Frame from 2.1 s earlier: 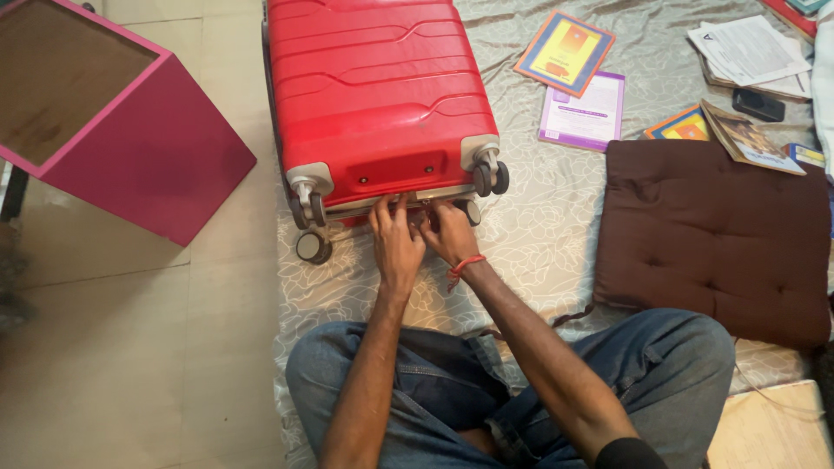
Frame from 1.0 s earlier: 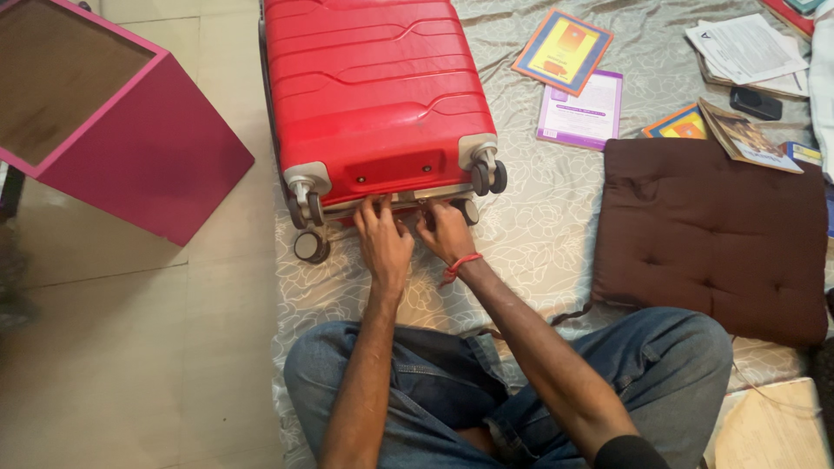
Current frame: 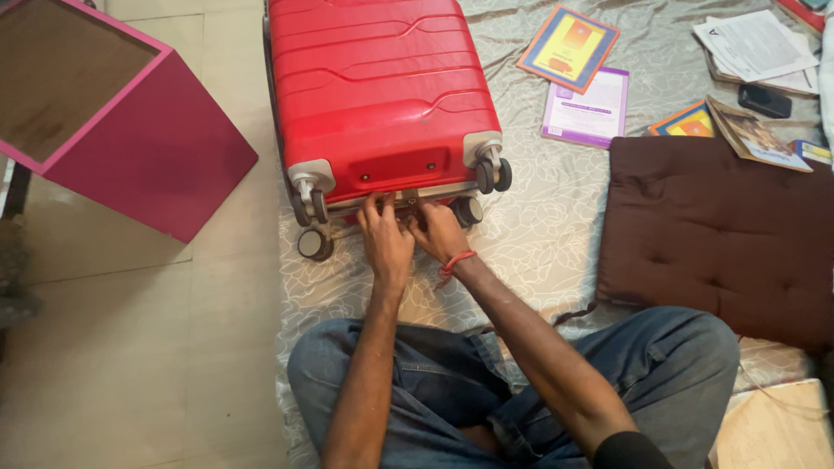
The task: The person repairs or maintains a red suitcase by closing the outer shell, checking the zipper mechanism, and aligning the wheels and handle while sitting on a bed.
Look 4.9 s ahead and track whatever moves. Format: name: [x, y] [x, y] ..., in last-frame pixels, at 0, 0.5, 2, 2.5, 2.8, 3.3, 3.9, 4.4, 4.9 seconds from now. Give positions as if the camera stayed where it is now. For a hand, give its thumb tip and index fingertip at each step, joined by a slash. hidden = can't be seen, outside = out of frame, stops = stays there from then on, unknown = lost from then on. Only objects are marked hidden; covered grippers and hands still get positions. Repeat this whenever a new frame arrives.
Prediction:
left hand: [410, 221]/[393, 193] [400, 218]/[393, 193] [415, 218]/[408, 203] [412, 207]/[407, 209] [413, 206]/[407, 210] [412, 204]/[400, 218] stops
right hand: [410, 220]/[413, 208] [407, 217]/[414, 209] [431, 213]/[426, 194] [417, 213]/[419, 143] [423, 210]/[421, 142] [423, 205]/[423, 140] [418, 197]/[421, 137] [423, 191]/[409, 141] [421, 199]/[409, 142]

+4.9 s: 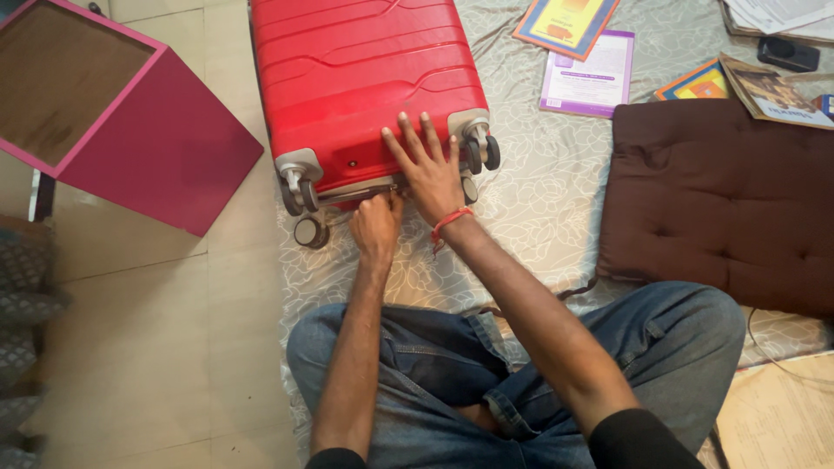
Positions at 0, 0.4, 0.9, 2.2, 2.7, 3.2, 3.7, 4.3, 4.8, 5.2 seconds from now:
left hand: [397, 194]/[387, 204] [397, 195]/[389, 204] [394, 194]/[387, 206] [401, 211]/[394, 208] [376, 199]/[372, 198] [285, 195]/[268, 193] [285, 190]/[285, 178] [284, 193]/[272, 179] [288, 192]/[280, 185] [311, 190]/[276, 170]
right hand: [406, 188]/[386, 130] [408, 178]/[385, 128] [414, 176]/[387, 130] [326, 182]/[334, 168] [306, 191]/[316, 183] [324, 192]/[330, 187] [297, 208]/[302, 179] [295, 208]/[302, 176] [301, 218]/[306, 182] [334, 214]/[337, 168]

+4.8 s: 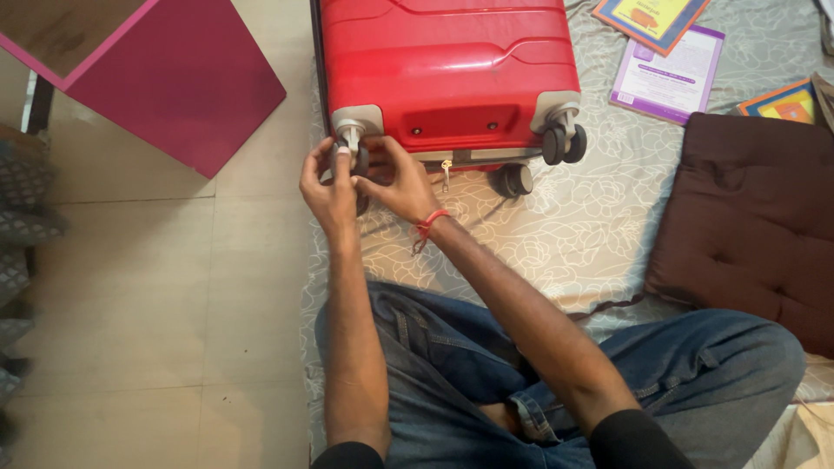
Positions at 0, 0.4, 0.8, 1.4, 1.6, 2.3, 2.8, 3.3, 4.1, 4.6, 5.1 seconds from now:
red hard-shell suitcase: [446, 52] [442, 50] [457, 29] [466, 20] [460, 23] [454, 31] [451, 28] [456, 34] [462, 37] [454, 38] [455, 38]
left hand: [343, 151]/[333, 142] [374, 153]/[341, 124] [426, 159]/[396, 116] [452, 167]/[433, 148] [447, 168]/[431, 164] [442, 160]/[430, 165] [438, 160]/[429, 167] [431, 159]/[416, 163] [351, 143]/[333, 138] [342, 141]/[344, 145] [347, 141]/[347, 135]
right hand: [355, 181]/[365, 143] [392, 183]/[405, 132] [442, 173]/[459, 99] [463, 167]/[473, 86] [464, 167]/[469, 86] [469, 164]/[466, 89] [463, 148]/[459, 89] [467, 145]/[455, 101] [426, 161]/[414, 119] [377, 190]/[368, 132] [385, 171]/[369, 129]

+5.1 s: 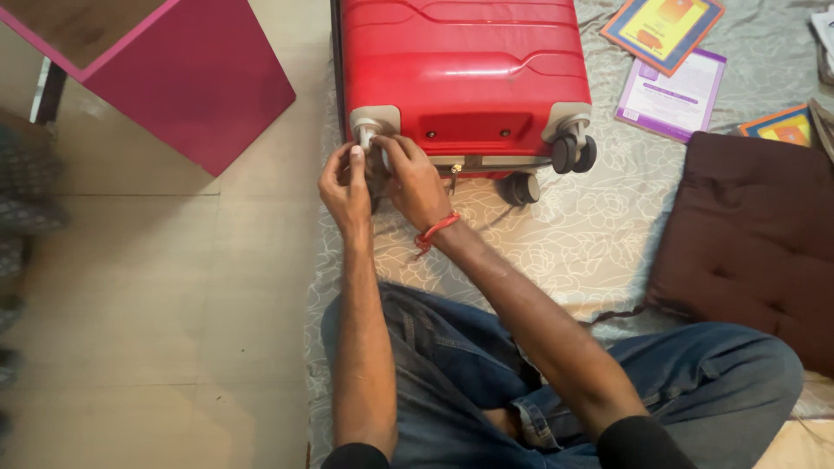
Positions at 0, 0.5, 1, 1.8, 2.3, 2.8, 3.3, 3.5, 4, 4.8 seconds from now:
left hand: [356, 148]/[356, 143] [353, 147]/[355, 138] [363, 148]/[359, 138] [360, 149]/[357, 140] [360, 150]/[355, 139] [358, 151]/[353, 140] [351, 153]/[351, 143] [342, 151]/[347, 142] [386, 152]/[343, 121] [371, 150]/[336, 126]
right hand: [391, 179]/[378, 137] [389, 179]/[378, 136] [394, 184]/[385, 138] [446, 182]/[458, 181] [443, 181]/[452, 185] [410, 191]/[420, 193] [398, 181]/[411, 180] [401, 169]/[417, 156] [400, 173]/[423, 112] [395, 175]/[412, 110]

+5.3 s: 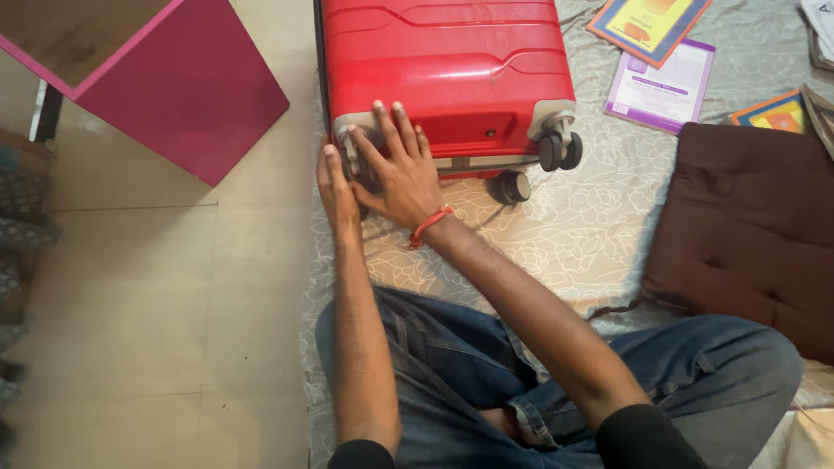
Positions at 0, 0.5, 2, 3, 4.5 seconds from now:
red hard-shell suitcase: [444, 57] [440, 57] [453, 49] [481, 38] [472, 33]
left hand: [326, 148]/[330, 131] [323, 148]/[328, 130] [347, 160]/[343, 139] [444, 176]/[428, 153] [421, 159]/[448, 92]
right hand: [355, 185]/[351, 126] [350, 190]/[337, 128] [374, 166]/[357, 141] [486, 168]/[460, 155] [446, 157]/[458, 98]

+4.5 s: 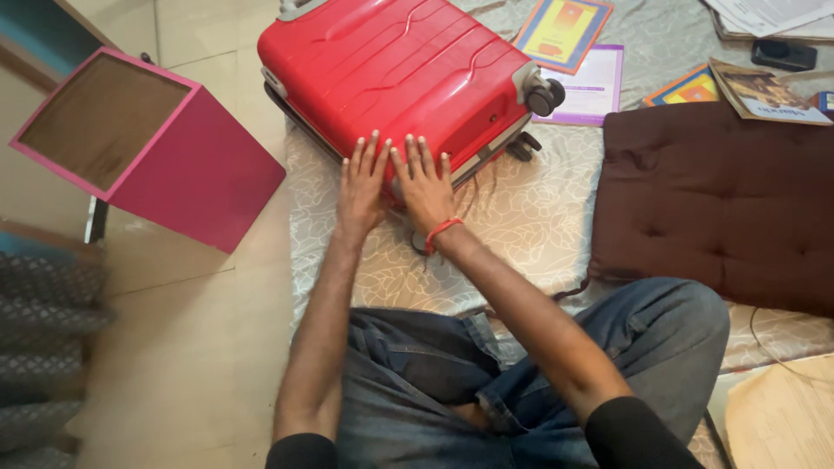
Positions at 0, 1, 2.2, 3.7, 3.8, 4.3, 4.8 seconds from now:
red hard-shell suitcase: [396, 89] [398, 93] [400, 93] [427, 76] [427, 75] [424, 72] [432, 71]
left hand: [384, 199]/[388, 140] [391, 211]/[391, 142] [388, 216]/[391, 145] [486, 184]/[482, 116] [491, 180]/[485, 111] [501, 166]/[491, 93] [516, 161]/[505, 86]
right hand: [401, 194]/[394, 143] [398, 214]/[402, 152] [398, 207]/[400, 155] [530, 147]/[493, 119] [534, 143]/[496, 115] [539, 116]/[512, 92] [550, 110]/[524, 83]

